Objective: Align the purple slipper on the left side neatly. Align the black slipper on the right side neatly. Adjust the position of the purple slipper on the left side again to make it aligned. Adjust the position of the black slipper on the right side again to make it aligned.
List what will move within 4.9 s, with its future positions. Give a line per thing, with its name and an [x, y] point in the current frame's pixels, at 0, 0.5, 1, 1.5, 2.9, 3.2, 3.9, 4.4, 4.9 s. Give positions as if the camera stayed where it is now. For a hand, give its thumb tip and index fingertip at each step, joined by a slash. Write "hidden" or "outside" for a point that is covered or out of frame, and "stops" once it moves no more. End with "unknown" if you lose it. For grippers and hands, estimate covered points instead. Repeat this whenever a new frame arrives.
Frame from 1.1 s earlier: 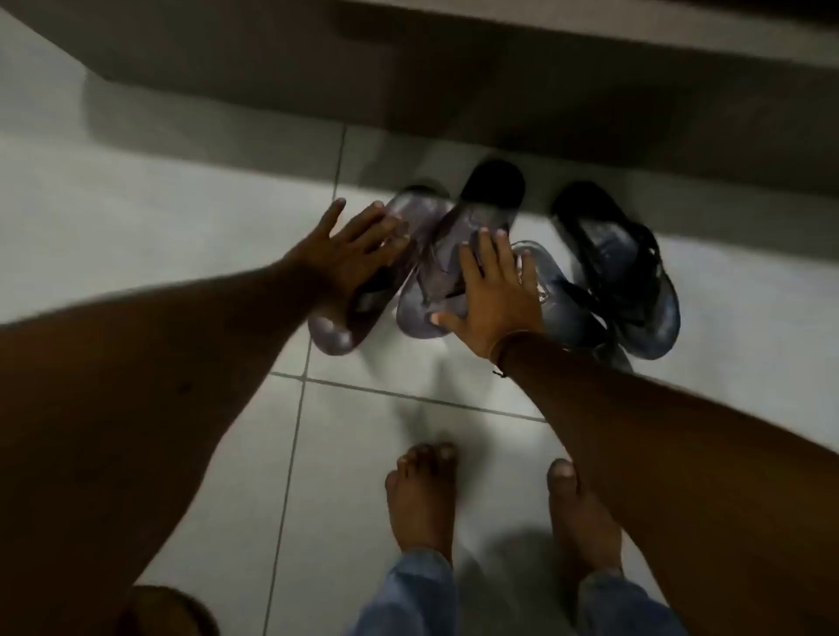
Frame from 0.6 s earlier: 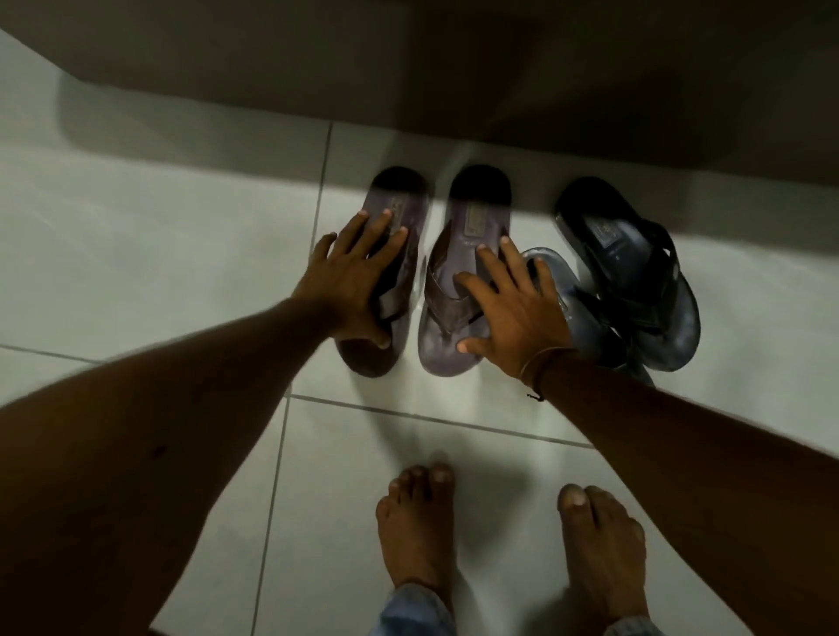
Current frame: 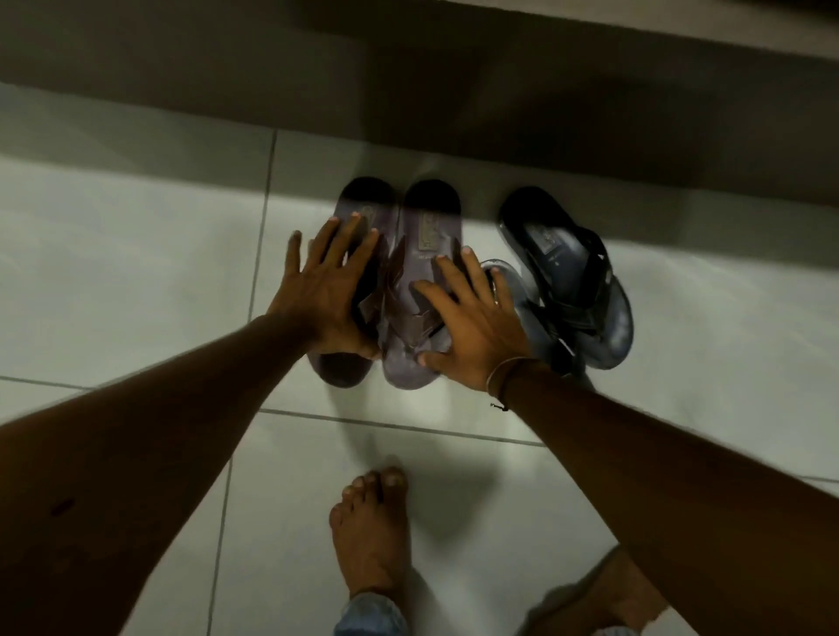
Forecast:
purple flip-flop slipper: [354, 282] [344, 282] [344, 282] [344, 282] [356, 279] [359, 285] [360, 306] [354, 282] [354, 282]
purple flip-flop slipper: [421, 282] [426, 284] [426, 284] [426, 284] [424, 281] [426, 293] [428, 315] [438, 292] [438, 292]
black flip-flop slipper: [534, 328] [535, 343] [601, 317] [736, 321] stops
black flip-flop slipper: [566, 275] [566, 273] [690, 295] outside hidden hidden [767, 410] [767, 410] outside
left hand: [391, 348]/[370, 223] [609, 421]/[549, 315] [639, 382]/[628, 271] [762, 388]/[792, 282] [344, 353]/[348, 231] [348, 366]/[350, 243] [355, 393]/[352, 259] [622, 402]/[630, 261] [748, 398]/[768, 288]
right hand: [423, 356]/[421, 282] [597, 346]/[571, 257] [691, 373]/[692, 280] [804, 397]/[838, 304] [417, 358]/[434, 255] [420, 371]/[436, 272] [419, 400]/[449, 286] [725, 415]/[790, 331] [816, 402]/outside

